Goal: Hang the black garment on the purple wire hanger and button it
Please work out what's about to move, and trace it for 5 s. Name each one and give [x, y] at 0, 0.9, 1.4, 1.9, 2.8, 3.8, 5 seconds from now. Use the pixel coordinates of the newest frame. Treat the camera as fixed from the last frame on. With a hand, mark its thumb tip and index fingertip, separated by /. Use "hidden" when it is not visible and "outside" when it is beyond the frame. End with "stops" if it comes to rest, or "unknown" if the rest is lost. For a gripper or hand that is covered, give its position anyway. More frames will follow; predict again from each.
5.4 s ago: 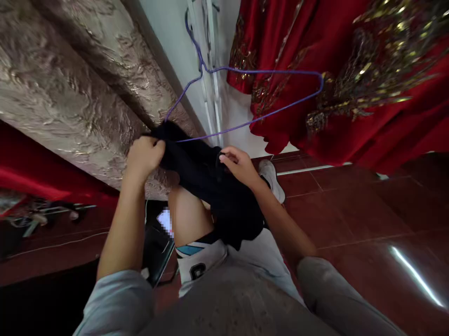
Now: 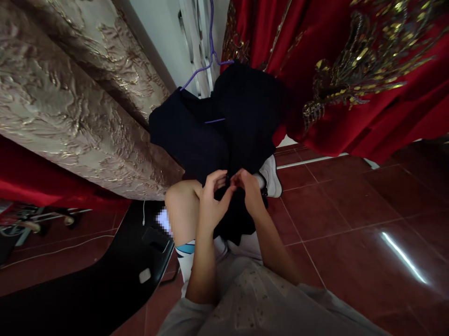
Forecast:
black garment: [226, 140] [228, 135] [222, 157] [227, 161] [216, 172] [229, 179] [221, 175]
purple wire hanger: [213, 73] [213, 73] [213, 73] [213, 73] [218, 81] [204, 85] [229, 83]
left hand: [232, 187]/[226, 173] [193, 71]/[188, 78] [204, 100]/[203, 107] [218, 128]/[218, 129] [157, 103]/[164, 98] [210, 178]/[205, 179] [186, 96]/[188, 91]
right hand: [239, 172]/[234, 183] [224, 169]/[224, 167] [204, 91]/[208, 100] [214, 73]/[222, 86] [238, 157]/[241, 158] [223, 141]/[226, 127] [231, 155]/[230, 128]

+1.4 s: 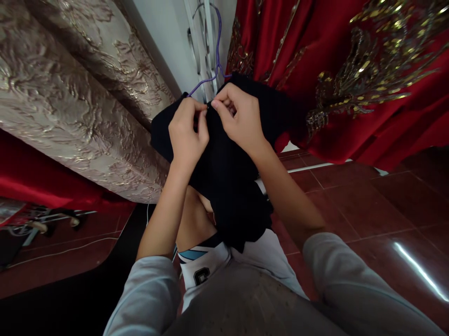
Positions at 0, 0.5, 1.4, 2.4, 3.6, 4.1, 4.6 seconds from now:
black garment: [226, 163] [231, 167] [220, 177] [233, 184] [225, 181] [242, 146] [235, 156]
purple wire hanger: [216, 79] [216, 79] [223, 90] [209, 96] [233, 93] [221, 75] [215, 78]
left hand: [209, 109]/[208, 115] [222, 135]/[222, 136] [164, 111]/[171, 106] [213, 183]/[209, 184] [192, 105]/[194, 100] [175, 94]/[180, 99] [174, 106]/[174, 103]
right hand: [209, 100]/[213, 109] [219, 84]/[226, 97] [242, 162]/[244, 163] [227, 148]/[230, 135] [235, 162]/[234, 135] [301, 73]/[291, 92] [308, 82]/[274, 112]

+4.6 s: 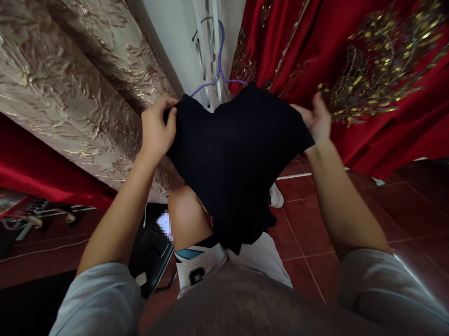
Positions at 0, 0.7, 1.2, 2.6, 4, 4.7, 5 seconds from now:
black garment: [235, 159] [225, 198] [202, 188] [229, 156] [225, 163] [227, 141] [231, 147]
purple wire hanger: [220, 84] [191, 127] [149, 151] [208, 87] stops
left hand: [180, 108]/[179, 105] [199, 132]/[195, 128] [142, 150]/[142, 151] [216, 183]/[201, 173] [215, 122]/[217, 113] [139, 102]/[148, 100] [170, 148]/[171, 147]
right hand: [306, 92]/[274, 118] [214, 185]/[234, 194] [225, 149]/[221, 141] [285, 142]/[301, 132] [222, 109]/[222, 128] [219, 147]/[222, 159] [219, 165]/[222, 176]

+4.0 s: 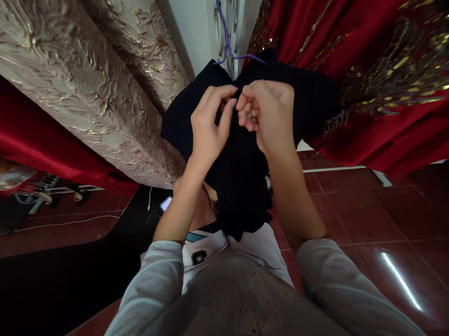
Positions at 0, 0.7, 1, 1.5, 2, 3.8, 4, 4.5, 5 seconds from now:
black garment: [239, 149] [242, 127] [242, 134] [246, 167] [237, 184] [254, 132] [257, 113] [212, 209] [234, 130]
purple wire hanger: [230, 58] [230, 58] [230, 58] [230, 58] [230, 58] [227, 43] [205, 34] [198, 128] [264, 28]
left hand: [233, 102]/[235, 94] [153, 73]/[161, 72] [177, 133]/[179, 132] [240, 146]/[246, 141] [208, 165]/[214, 165] [185, 70]/[175, 90] [191, 76]/[178, 87] [234, 121]/[222, 132] [190, 127]/[203, 130]
right hand: [242, 89]/[240, 111] [230, 134]/[233, 147] [229, 152]/[232, 164] [233, 155]/[231, 149] [215, 133]/[202, 119] [394, 16]/[324, 91] outside/[321, 81] [226, 153]/[225, 112] [273, 108]/[304, 62]

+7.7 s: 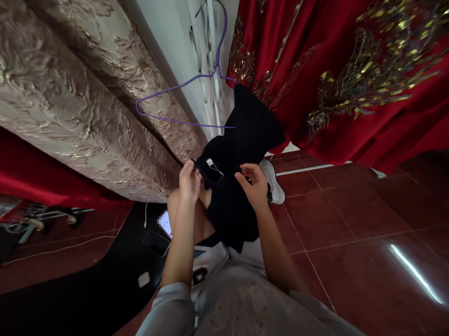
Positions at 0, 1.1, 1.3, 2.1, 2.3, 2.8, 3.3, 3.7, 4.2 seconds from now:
black garment: [235, 173] [236, 194] [239, 193] [220, 188] [220, 183] [241, 158] [247, 141] [243, 139] [206, 203]
purple wire hanger: [209, 91] [209, 91] [209, 91] [229, 91] [230, 87] [214, 75] [221, 67] [222, 27] [178, 163]
left hand: [195, 161]/[197, 166] [225, 176]/[230, 159] [227, 165]/[221, 145] [177, 119]/[178, 119] [188, 107]/[188, 106] [162, 87]/[178, 88] [192, 105]/[189, 95] [172, 85]/[187, 73] [177, 166]/[186, 172]
right hand: [235, 173]/[239, 168] [233, 134]/[226, 136] [239, 140]/[234, 143] [238, 136]/[242, 144] [255, 132]/[251, 122] unknown

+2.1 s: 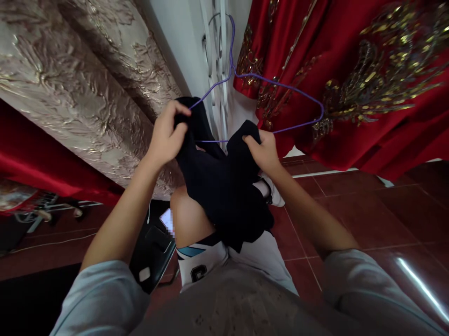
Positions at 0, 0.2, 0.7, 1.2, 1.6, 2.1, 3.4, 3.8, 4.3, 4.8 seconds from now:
black garment: [224, 187] [225, 182] [246, 159] [252, 142] [250, 139] [211, 199] [230, 139] [232, 144] [236, 142] [232, 143]
purple wire hanger: [239, 95] [239, 91] [224, 81] [232, 72] [236, 38] [190, 159] [218, 86] stops
left hand: [188, 120]/[188, 119] [198, 108]/[198, 107] [176, 89]/[190, 91] [202, 106]/[200, 97] [187, 88]/[201, 77] [187, 162]/[194, 169] [226, 184]/[226, 178] [221, 192]/[216, 182] [230, 195]/[222, 183] [233, 198]/[231, 203]
right hand: [245, 137]/[248, 145] [261, 134]/[257, 124] unknown

